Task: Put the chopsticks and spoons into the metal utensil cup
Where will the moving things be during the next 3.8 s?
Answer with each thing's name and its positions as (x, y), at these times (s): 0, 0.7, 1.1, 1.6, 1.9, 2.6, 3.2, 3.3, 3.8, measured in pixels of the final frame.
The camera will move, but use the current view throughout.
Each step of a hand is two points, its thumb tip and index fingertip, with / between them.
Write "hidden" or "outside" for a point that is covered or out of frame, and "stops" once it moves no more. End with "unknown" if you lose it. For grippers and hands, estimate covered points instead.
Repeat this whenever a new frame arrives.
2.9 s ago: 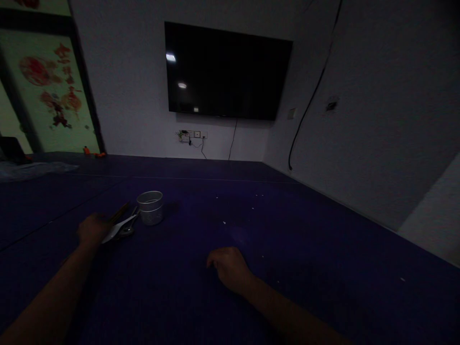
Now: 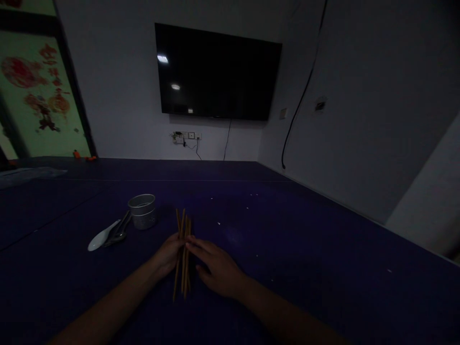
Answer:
bunch of wooden chopsticks: (183, 254) (190, 249) stops
left hand: (194, 238)/(192, 237) (196, 238)/(194, 226) (192, 240)/(199, 228) (193, 242)/(200, 236) (190, 241)/(193, 232) (188, 240)/(191, 235) (186, 246)/(197, 239) (187, 247)/(198, 239) (185, 243)/(194, 239)
right hand: (199, 271)/(185, 245) (194, 278)/(185, 264) (194, 278)/(186, 271) (197, 282)/(186, 266) (197, 281)/(185, 268) (197, 273)/(184, 269) (193, 277)/(186, 268) stops

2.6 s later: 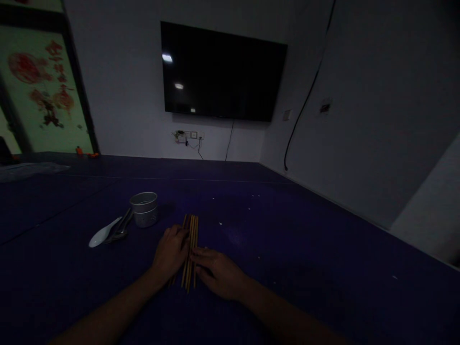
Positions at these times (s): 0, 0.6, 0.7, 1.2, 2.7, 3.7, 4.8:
left hand: (188, 240)/(192, 234) (187, 245)/(198, 239) (187, 246)/(198, 239) (185, 242)/(195, 238) (187, 246)/(200, 239) stops
right hand: (197, 273)/(185, 268) (193, 277)/(186, 268) (193, 277)/(186, 269) (193, 276)/(186, 270) (193, 278)/(185, 270) (189, 298)/(182, 262) (189, 297)/(183, 268)

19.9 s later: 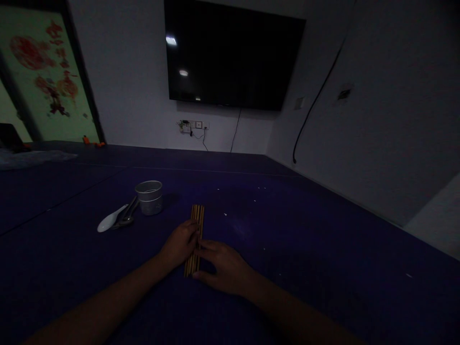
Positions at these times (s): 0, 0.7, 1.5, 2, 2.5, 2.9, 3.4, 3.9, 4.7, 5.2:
white plastic spoon: (111, 219) (111, 219) (111, 219) (112, 213) (91, 190) (206, 228) (218, 234) (219, 230) (214, 230) (212, 237)
left hand: (198, 233)/(206, 231) (199, 234)/(208, 231) (120, 205)/(109, 209) (122, 211)/(110, 221) (101, 196)/(96, 197) (197, 233)/(203, 224) (210, 249)/(217, 229) (210, 251)/(219, 229) (210, 251)/(218, 229) (211, 252)/(219, 233)
right hand: (193, 279)/(190, 258) (196, 275)/(191, 254) (201, 254)/(198, 248) (203, 251)/(197, 251) (204, 250)/(197, 249) (207, 249)/(201, 239) (218, 235)/(214, 249) (221, 227)/(213, 233) (211, 236)/(208, 224) (211, 240)/(208, 241)

